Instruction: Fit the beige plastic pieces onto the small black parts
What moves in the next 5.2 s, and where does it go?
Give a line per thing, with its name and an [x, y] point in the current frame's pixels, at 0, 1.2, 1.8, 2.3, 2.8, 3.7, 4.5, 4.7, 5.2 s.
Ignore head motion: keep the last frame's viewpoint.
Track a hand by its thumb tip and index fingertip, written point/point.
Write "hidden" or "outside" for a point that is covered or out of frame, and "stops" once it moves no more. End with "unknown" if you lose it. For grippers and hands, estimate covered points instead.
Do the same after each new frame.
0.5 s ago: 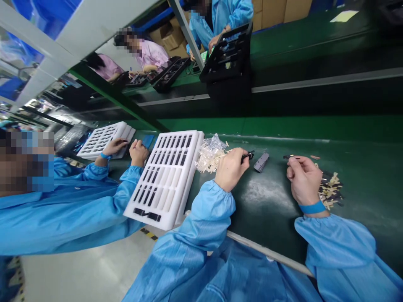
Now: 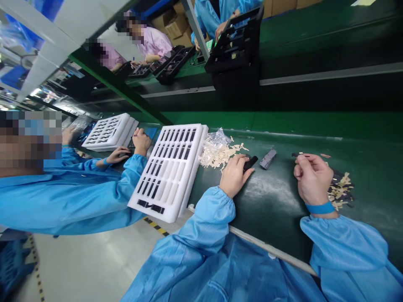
bunch of small black parts: [251, 163] [258, 163] [261, 159] [270, 164] [265, 163] [263, 157] [285, 157] [284, 155] [280, 154]
short stack of glossy black parts: [268, 159] [268, 159] [268, 159] [278, 159] [277, 158] [286, 160] hidden hidden hidden
thin beige and black piece: [297, 154] [297, 155] [297, 154] [299, 152] [284, 142] [290, 142] [300, 137] [294, 137] [308, 139]
left hand: [253, 169]/[248, 161] [260, 177]/[265, 148] [263, 174]/[271, 149] [278, 174]/[270, 141] [267, 178]/[266, 157] [262, 163]/[262, 153] [280, 168]/[284, 148] [284, 169]/[287, 142] [279, 165]/[282, 143]
right hand: [299, 155]/[301, 159] [298, 155]/[300, 159] [299, 156]/[299, 159] [301, 156]/[303, 155] [278, 167]/[286, 143] [286, 166]/[292, 142] [297, 157]/[301, 137] [293, 158]/[296, 139] [301, 155]/[308, 140]

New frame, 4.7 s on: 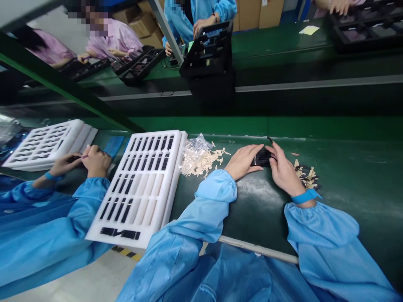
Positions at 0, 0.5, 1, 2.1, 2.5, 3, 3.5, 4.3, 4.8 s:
thin beige and black piece: [270, 140] [281, 141] [278, 147] [264, 168] stops
left hand: [264, 170]/[264, 144] [260, 166]/[260, 145] [255, 164]/[253, 163] [258, 172]/[258, 170] stops
right hand: [271, 159]/[271, 141] [278, 156]/[282, 142] [277, 158]/[281, 149] [260, 169]/[264, 171] stops

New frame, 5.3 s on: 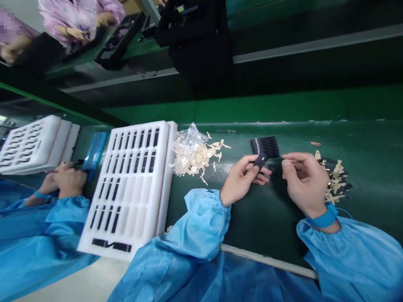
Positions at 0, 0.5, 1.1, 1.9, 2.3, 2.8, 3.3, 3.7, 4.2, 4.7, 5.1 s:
small flat black part: [260, 162] [263, 168] [265, 168] [268, 168] [264, 170] [269, 168] stops
left hand: [264, 164]/[262, 159] [270, 172]/[264, 165] [271, 175]/[267, 166] [267, 176]/[268, 166] [263, 175]/[268, 164] [270, 175]/[271, 169] [272, 176]/[269, 170] [271, 176]/[270, 170] [266, 176]/[270, 169] [270, 174]/[269, 169] [271, 175]/[269, 170]
right hand: [284, 161]/[284, 157] [275, 164]/[272, 161] [273, 164]/[272, 162] [275, 167]/[277, 169] [275, 168]/[277, 169] [287, 162]/[288, 156] [275, 165]/[279, 168] [276, 165]/[281, 168] [275, 166]/[280, 169] [282, 162]/[283, 161] [276, 166]/[278, 167]

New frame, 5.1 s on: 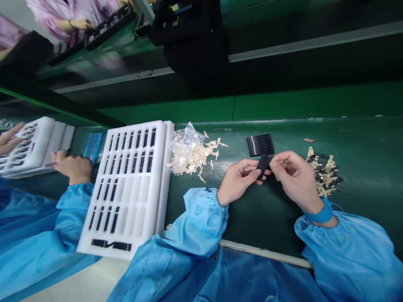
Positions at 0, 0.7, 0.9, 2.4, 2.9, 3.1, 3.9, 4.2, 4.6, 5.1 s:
small flat black part: [263, 164] [266, 170] [266, 170] [267, 170] [266, 168] [265, 168] [267, 171] [265, 171] [265, 168] [264, 166]
right hand: [270, 162]/[273, 164] [272, 165]/[273, 167] [271, 168]/[273, 168] [277, 159]/[279, 164] [277, 157]/[280, 161] [284, 153]/[276, 150] [279, 162]/[265, 166] [270, 168]/[262, 163] [264, 171]/[261, 159] [276, 160]/[263, 157]

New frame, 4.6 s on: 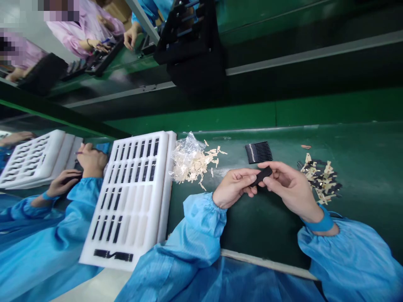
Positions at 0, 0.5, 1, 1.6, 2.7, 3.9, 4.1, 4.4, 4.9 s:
small flat black part: [262, 175] [260, 174] [260, 173] [260, 171] [258, 171] [328, 112] stops
small flat black part: hidden hidden hidden hidden hidden [250, 154] [251, 151] [249, 166] [265, 174]
left hand: [258, 177]/[263, 174] [258, 177]/[262, 170] [255, 177]/[260, 169] [255, 175]/[259, 169] [256, 173]/[259, 168] [258, 162]/[255, 158] [259, 159]/[257, 156] [257, 167]/[256, 165] [262, 178]/[266, 173]
right hand: [262, 178]/[259, 166] [274, 167]/[261, 164] [268, 174]/[262, 168] [266, 174]/[261, 167] [274, 165]/[265, 158] [328, 143]/[327, 140] [337, 141]/[335, 138] [314, 174]/[311, 173] [323, 191]/[324, 183]

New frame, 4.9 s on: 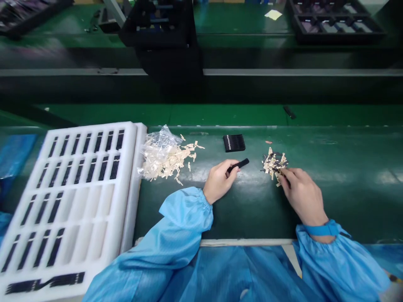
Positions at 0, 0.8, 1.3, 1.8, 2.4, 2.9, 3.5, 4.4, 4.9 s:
small flat black part: [239, 165] [233, 160] [227, 160] [224, 161] [224, 160] [227, 164] [220, 162] [226, 164] [178, 146]
thin beige and black piece: [278, 169] [276, 163] [239, 161] [237, 162] [234, 168] [233, 170] [233, 166] [234, 168] [187, 139]
left hand: [236, 168]/[239, 165] [235, 164]/[237, 163] [239, 163]/[236, 163] [232, 161]/[224, 168] [232, 163]/[230, 164] [230, 170]/[232, 169] [227, 164]/[229, 158] [232, 168]/[232, 165] [186, 140]/[187, 141]
right hand: [280, 176]/[281, 171] [277, 161]/[278, 161] [242, 160]/[244, 161] [253, 156]/[252, 158] [237, 169]/[237, 171] [236, 169]/[235, 170] [239, 167]/[238, 170] [239, 166]/[238, 169] [208, 163]/[201, 162]

